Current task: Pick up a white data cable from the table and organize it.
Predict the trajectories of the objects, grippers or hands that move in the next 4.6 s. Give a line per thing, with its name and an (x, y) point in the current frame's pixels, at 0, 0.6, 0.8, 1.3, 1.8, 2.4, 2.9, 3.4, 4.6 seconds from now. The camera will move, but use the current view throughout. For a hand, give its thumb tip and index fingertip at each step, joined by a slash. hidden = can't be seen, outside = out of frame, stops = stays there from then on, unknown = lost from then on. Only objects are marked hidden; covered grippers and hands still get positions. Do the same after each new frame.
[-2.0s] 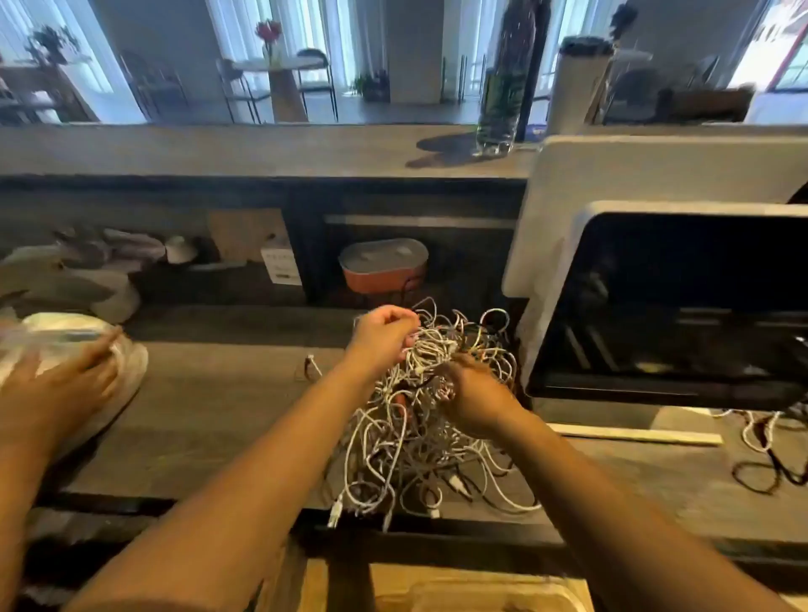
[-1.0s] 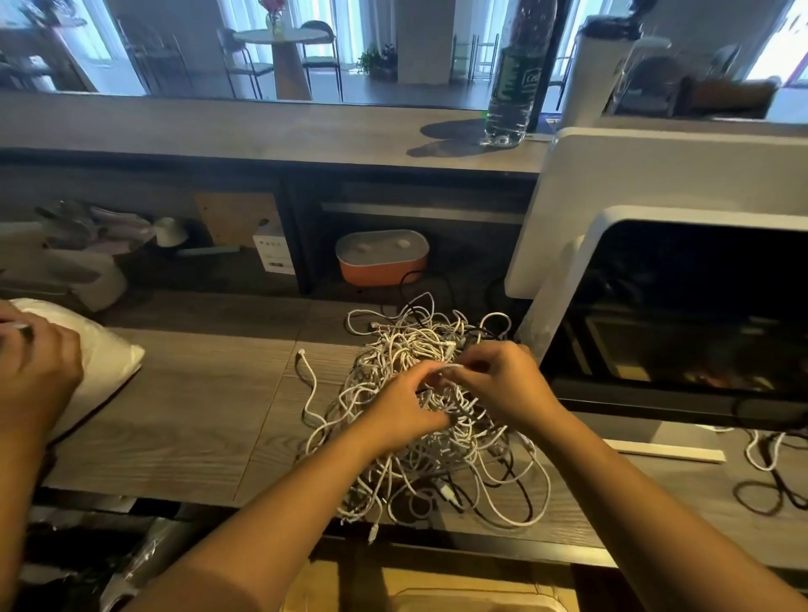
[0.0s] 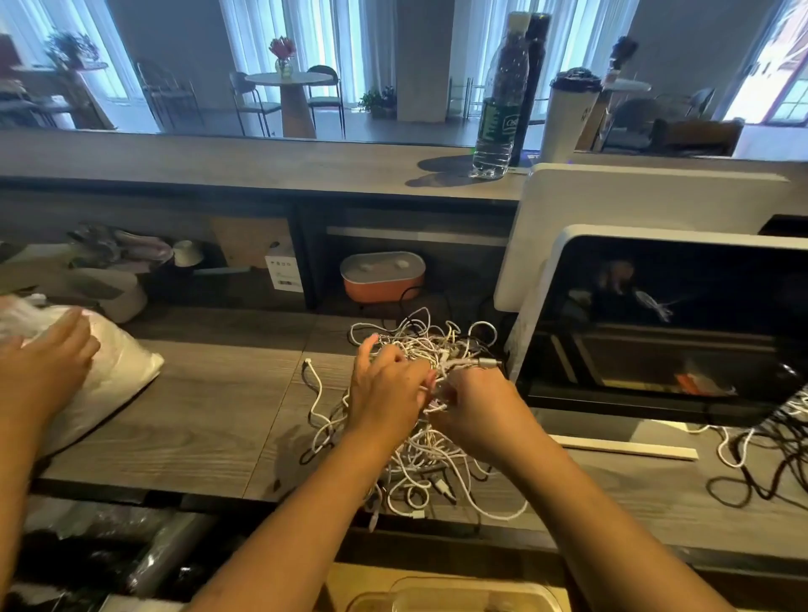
white data cable: (461, 367) (452, 345) (445, 393) (457, 390) (438, 433) (482, 394) (486, 399) (482, 393) (523, 470)
left hand: (419, 386)/(422, 392) (433, 389)/(433, 405) (438, 379)/(440, 385) (432, 372)/(409, 390) (452, 402)/(452, 389) (273, 403)/(291, 389) (459, 377)/(459, 388) (457, 407)/(452, 408) (511, 466)/(498, 489)
right hand: (429, 405)/(437, 400) (452, 364)/(430, 392) (432, 403)/(444, 395) (448, 390)/(428, 391) (448, 450)/(457, 463) (503, 369)/(478, 371) (483, 394)/(477, 416) (458, 404)/(479, 384) (527, 489)/(544, 415)

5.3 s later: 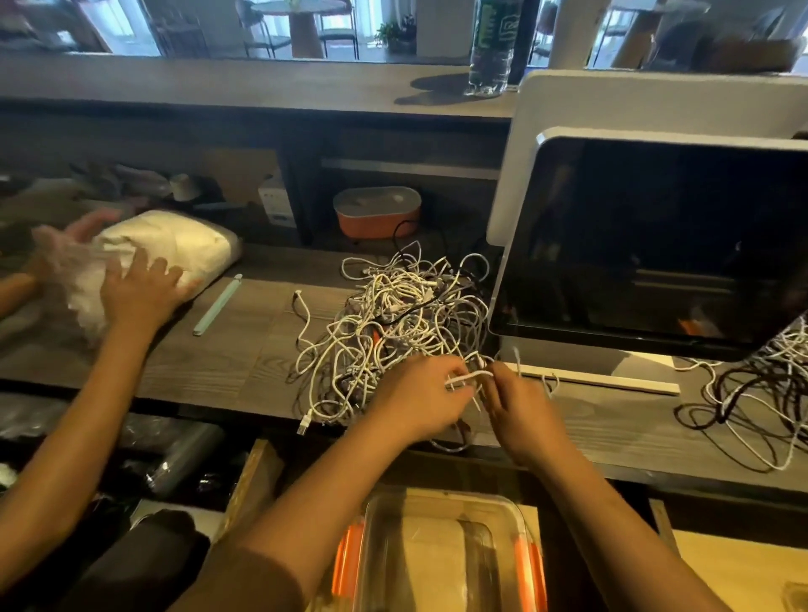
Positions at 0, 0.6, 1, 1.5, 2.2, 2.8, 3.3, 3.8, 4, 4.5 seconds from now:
white data cable: (486, 379) (476, 404) (480, 405) (450, 358) (432, 405) (423, 351) (430, 343) (424, 394) (435, 374) (435, 345)
left hand: (471, 378)/(469, 386) (402, 312)/(420, 336) (389, 348)/(391, 341) (418, 381)/(440, 367) (410, 301)/(412, 309) (409, 344)/(419, 354) (421, 322)/(437, 285) (439, 320)/(431, 322) (430, 323)/(418, 326) (431, 335)/(437, 304)
right hand: (478, 374)/(474, 384) (399, 413)/(408, 423) (425, 404)/(420, 408) (475, 340)/(472, 334) (391, 398)/(392, 401) (432, 335)/(426, 342) (442, 350)/(432, 364) (413, 395)/(417, 402) (452, 366)/(447, 367) (492, 327)/(471, 335)

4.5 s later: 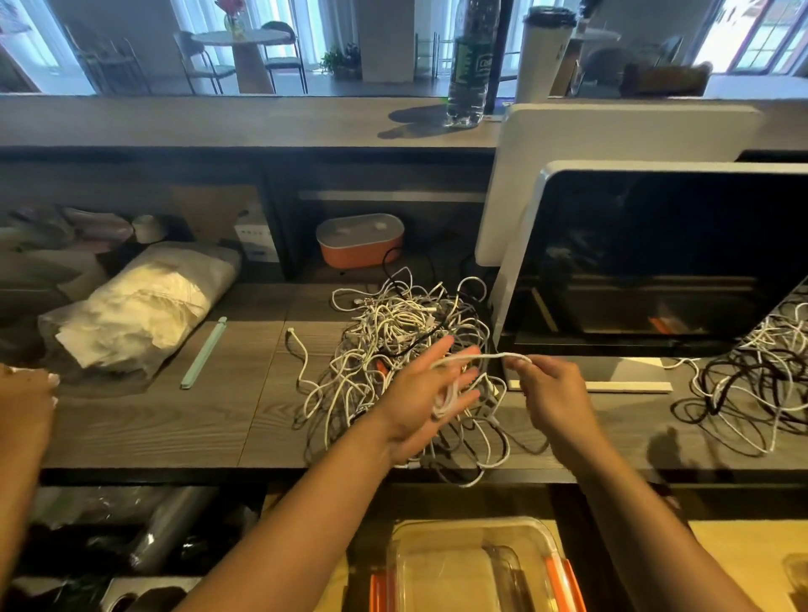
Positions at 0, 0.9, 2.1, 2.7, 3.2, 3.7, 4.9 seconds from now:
white data cable: (461, 376) (475, 387) (446, 414) (460, 421) (475, 399) (496, 431) (460, 424)
left hand: (459, 368)/(456, 335) (486, 387)/(450, 357) (447, 336)/(470, 347) (474, 366)/(493, 407) (464, 371)/(464, 404) (481, 379)/(493, 434) (446, 370)/(448, 424)
right hand: (515, 353)/(494, 362) (475, 382)/(477, 390) (427, 432)/(422, 442) (439, 431)/(440, 406) (461, 399)/(460, 403) (471, 425)/(464, 429) (447, 410)/(450, 420)

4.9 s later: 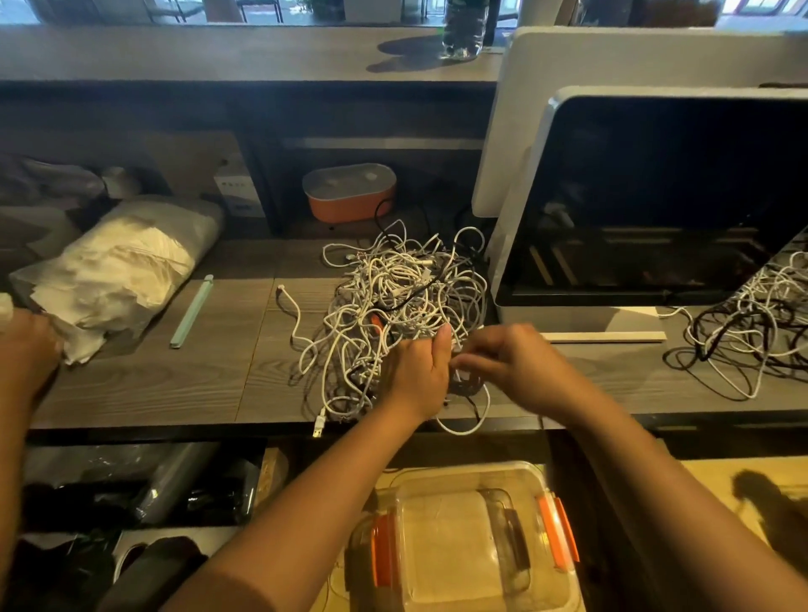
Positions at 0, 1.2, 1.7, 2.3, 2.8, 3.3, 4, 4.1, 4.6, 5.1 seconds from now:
white data cable: (460, 372) (418, 387) (478, 373) (434, 342) (449, 326) (463, 345) (455, 370) (458, 369) (468, 380) (467, 375)
left hand: (445, 319)/(447, 373) (401, 321)/(414, 365) (453, 332)/(462, 385) (436, 341)/(441, 355) (449, 333)/(447, 351) (410, 308)/(449, 345) (411, 329)/(440, 367) (419, 324)/(440, 370) (437, 349)/(454, 369) (457, 351)/(466, 374)
right hand: (447, 359)/(450, 369) (426, 377)/(417, 386) (468, 317)/(455, 337) (460, 351)/(448, 325) (463, 338)/(465, 333) (453, 348)/(439, 348) (449, 374)/(458, 362) (447, 377)/(457, 362) (458, 390)/(468, 368) (454, 380)/(455, 366)

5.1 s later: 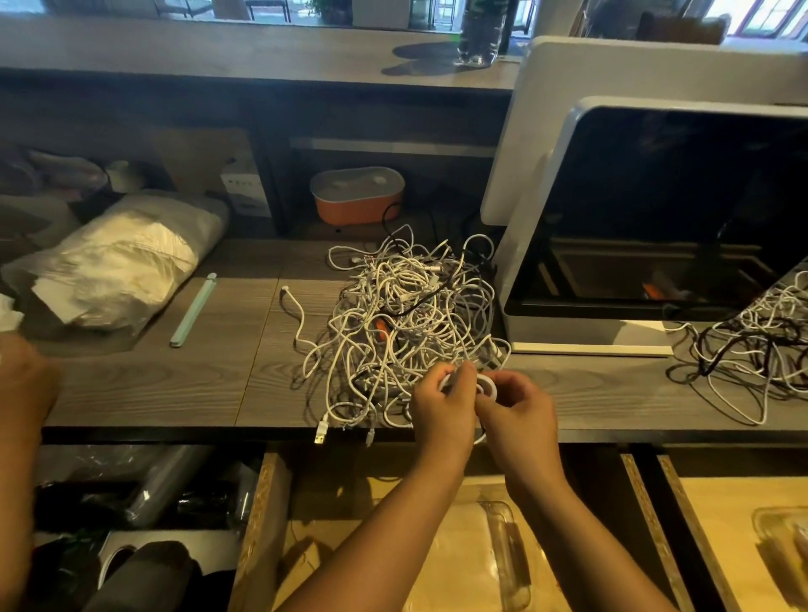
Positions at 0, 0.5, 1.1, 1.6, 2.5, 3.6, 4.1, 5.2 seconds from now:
white data cable: (477, 385) (464, 393) (466, 406) (461, 405) (462, 396) (447, 394) (465, 434) (463, 524)
left hand: (468, 361)/(476, 384) (454, 371)/(467, 384) (462, 390)/(462, 401) (444, 372)/(459, 381) (435, 356)/(457, 372) (424, 356)/(445, 373) (443, 371)/(466, 411) (433, 498)/(453, 508)
right hand: (465, 390)/(466, 376) (459, 402)/(447, 398) (463, 411)/(453, 402) (460, 406)/(463, 381) (477, 383)/(461, 375) (452, 393)/(440, 384) (469, 421)/(462, 412) (504, 495)/(478, 505)

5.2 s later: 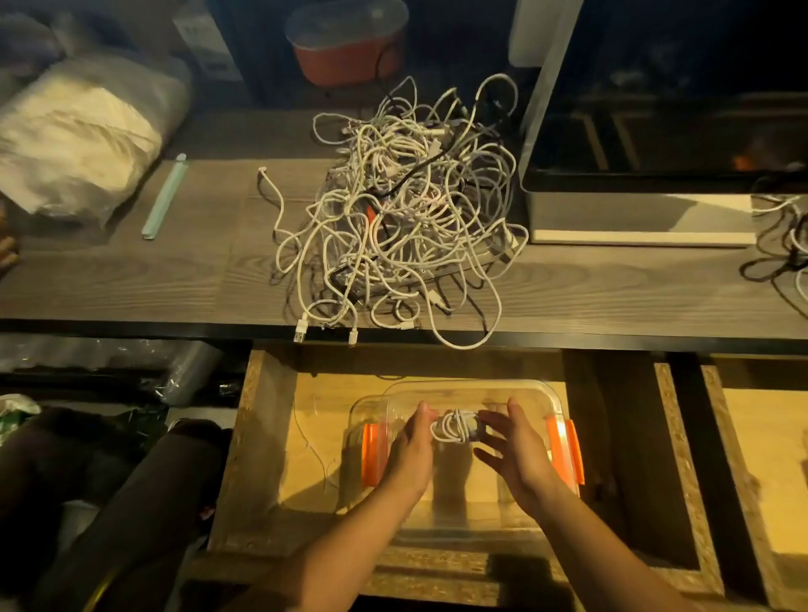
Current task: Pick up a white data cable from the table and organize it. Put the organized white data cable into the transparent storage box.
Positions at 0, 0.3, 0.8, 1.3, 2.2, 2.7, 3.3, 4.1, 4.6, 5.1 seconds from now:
white data cable: (486, 331) (486, 331) (486, 331) (487, 304) (501, 249) (498, 250) (512, 257) (491, 223) (516, 212) (487, 193)
left hand: (424, 400)/(448, 409) (440, 401)/(447, 412) (452, 376)/(460, 374) (442, 344)/(456, 251) (452, 233)/(444, 231) (457, 241)/(460, 217) (458, 249)/(469, 221) (468, 237)/(461, 188) (462, 220)/(455, 188) (465, 185)/(462, 181)
right hand: (505, 399)/(477, 407) (495, 399)/(476, 406) (507, 338)/(503, 337) (472, 306)/(469, 323) (457, 275)/(478, 242) (502, 242)/(475, 234) (518, 243)/(522, 249) (462, 203)/(439, 211) (514, 195)/(517, 199) (466, 183)/(442, 184)

